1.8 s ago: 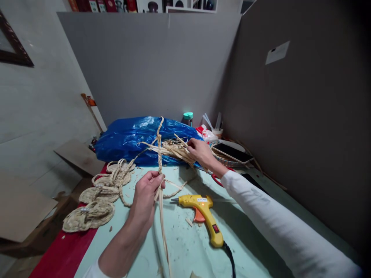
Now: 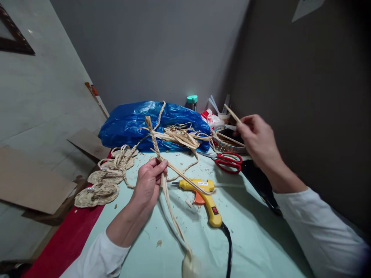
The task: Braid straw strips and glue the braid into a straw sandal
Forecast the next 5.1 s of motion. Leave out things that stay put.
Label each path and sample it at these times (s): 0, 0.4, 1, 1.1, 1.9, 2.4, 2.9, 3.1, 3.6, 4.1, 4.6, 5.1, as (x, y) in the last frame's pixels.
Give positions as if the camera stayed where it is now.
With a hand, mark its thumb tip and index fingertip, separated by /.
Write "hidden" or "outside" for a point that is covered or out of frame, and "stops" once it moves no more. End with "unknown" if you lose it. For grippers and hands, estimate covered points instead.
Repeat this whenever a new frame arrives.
straw braid with loose ends: (160, 158) (167, 160) (169, 163) (169, 162) (173, 166) (171, 165) (164, 162) (155, 157) (137, 154) (163, 160) (167, 158) (159, 156)
wide straw strip: (187, 179) (183, 170) (185, 173) (183, 173) (191, 180) (196, 189) (191, 190) (180, 180) (168, 170) (192, 189) hidden hidden
left hand: (171, 162)/(167, 164) (176, 163)/(175, 165) (180, 166)/(178, 168) (180, 167)/(178, 169) (186, 171)/(184, 173) (181, 168)/(179, 171) (173, 165)/(170, 172) (165, 160)/(162, 168) (150, 154)/(143, 162) (173, 162)/(171, 169) (175, 160)/(182, 164) (166, 156)/(172, 159)

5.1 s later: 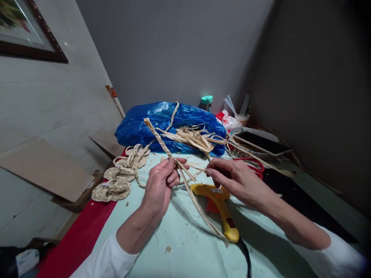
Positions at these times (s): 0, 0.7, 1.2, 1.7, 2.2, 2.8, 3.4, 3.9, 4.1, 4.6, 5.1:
straw braid with loose ends: (172, 158) (177, 160) (180, 162) (180, 164) (183, 166) (190, 171) (206, 169) (200, 173) (197, 173) (198, 171) (202, 166)
left hand: (179, 158)/(185, 161) (184, 161)/(191, 162) (189, 167)/(194, 164) (189, 168)/(194, 169) (193, 171)/(196, 178) (197, 176)/(203, 177) (206, 180)/(204, 184) (202, 176)/(194, 168) (199, 177)/(191, 173) (194, 178)/(195, 181) (209, 194)/(212, 190)
right hand: (207, 170)/(209, 179) (202, 176)/(206, 186) (201, 172)/(206, 182) (209, 167)/(205, 172) (204, 178)/(206, 184) (197, 192)/(191, 193) (203, 163)/(212, 179) (197, 173)/(199, 192) (195, 180)/(199, 196) (200, 177)/(205, 193) (201, 171)/(196, 179)

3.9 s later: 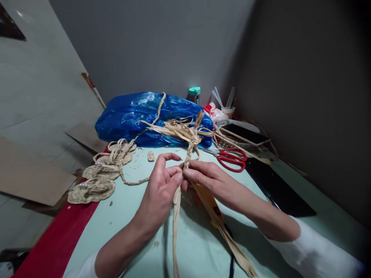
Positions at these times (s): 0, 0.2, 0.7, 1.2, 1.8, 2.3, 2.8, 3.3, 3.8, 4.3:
straw braid with loose ends: (186, 165) (183, 166) (185, 164) (188, 159) (186, 161) (186, 163) (177, 158) (178, 158) (167, 151) (164, 150)
thin split straw strip: (243, 150) (243, 150) (243, 150) (243, 150) (243, 150) (243, 150) (228, 137) (227, 138) (213, 140) (192, 173)
left hand: (188, 169)/(181, 161) (185, 170)/(177, 166) (180, 171)/(182, 174) (195, 186)/(199, 181) (189, 166)/(189, 167) (191, 169)/(186, 178) (186, 163)/(176, 167) (185, 163)/(176, 166) (175, 156)/(167, 159) (172, 155)/(169, 159)
right hand: (183, 166)/(185, 185) (181, 173)/(186, 189) (186, 170)/(192, 186) (187, 164)/(183, 172) (187, 169)/(186, 174) (190, 171)/(188, 162) (221, 141)/(221, 138) (226, 143)/(230, 138) (215, 141)/(212, 143) (187, 172)/(188, 178)

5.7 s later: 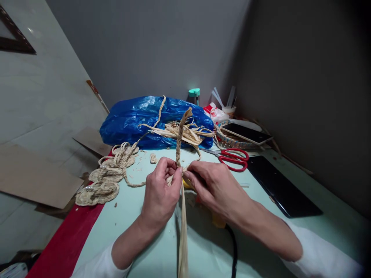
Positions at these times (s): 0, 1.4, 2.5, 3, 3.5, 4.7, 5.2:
straw braid with loose ends: (178, 163) (175, 159) (189, 160) (192, 157) (202, 149) (182, 161) (181, 164)
left hand: (180, 169)/(178, 172) (180, 163)/(176, 167) (184, 171)/(188, 171) (190, 177)/(195, 172) (204, 188)/(212, 176) (186, 168)/(190, 171) (186, 168)/(188, 178)
right hand: (186, 173)/(192, 184) (176, 177)/(180, 176) (189, 166)/(189, 174) (191, 164)/(193, 174) (199, 155)/(204, 162) (192, 184)/(185, 188) (189, 169)/(192, 170)

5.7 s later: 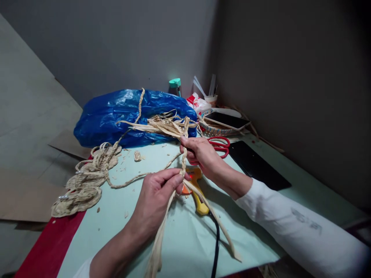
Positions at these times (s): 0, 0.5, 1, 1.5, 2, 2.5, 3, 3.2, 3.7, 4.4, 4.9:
straw braid with loose ends: (184, 166) (188, 166) (165, 153) (167, 156) (172, 146) (179, 140) (186, 134) (175, 137) (168, 144) (162, 146) (176, 151)
left hand: (186, 175)/(191, 183) (188, 177)/(193, 187) (169, 160)/(167, 159) (165, 161)/(167, 156) (166, 163)/(169, 164) (176, 166)/(177, 154) (182, 160)/(188, 155) (178, 150)/(178, 152) (170, 156)/(171, 169) (168, 153)/(174, 167) (177, 158)/(180, 171)
right hand: (180, 137)/(185, 153) (193, 125)/(196, 139) (163, 168)/(168, 171) (166, 161)/(172, 174) (171, 157)/(174, 169) (178, 150)/(178, 163) (183, 143)/(185, 150) (179, 146)/(182, 148) (178, 159)/(174, 163) (179, 170)/(170, 172) (174, 142)/(180, 148)

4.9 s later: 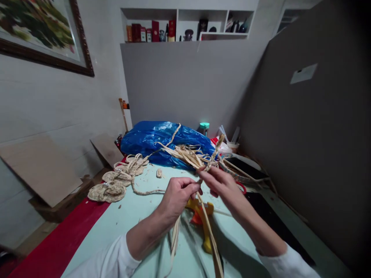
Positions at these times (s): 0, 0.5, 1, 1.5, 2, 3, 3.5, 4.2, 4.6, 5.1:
straw braid with loose ends: (202, 178) (208, 175) (195, 173) (196, 175) (197, 174) (206, 168) (196, 172) (195, 170) (194, 168) (191, 171)
left hand: (202, 183)/(201, 194) (208, 188)/(205, 200) (195, 178)/(191, 172) (196, 184)/(195, 185) (193, 182)/(196, 189) (202, 190)/(204, 180) (199, 181)/(196, 191) (191, 181)/(193, 192) (190, 179)/(194, 189) (195, 180)/(191, 191)
right hand: (203, 170)/(204, 177) (204, 169)/(204, 184) (192, 182)/(194, 193) (194, 183)/(197, 195) (199, 182)/(203, 194) (206, 175)/(203, 185) (199, 184)/(193, 190) (201, 196)/(194, 200) (195, 191)/(192, 195) (188, 198)/(188, 200)

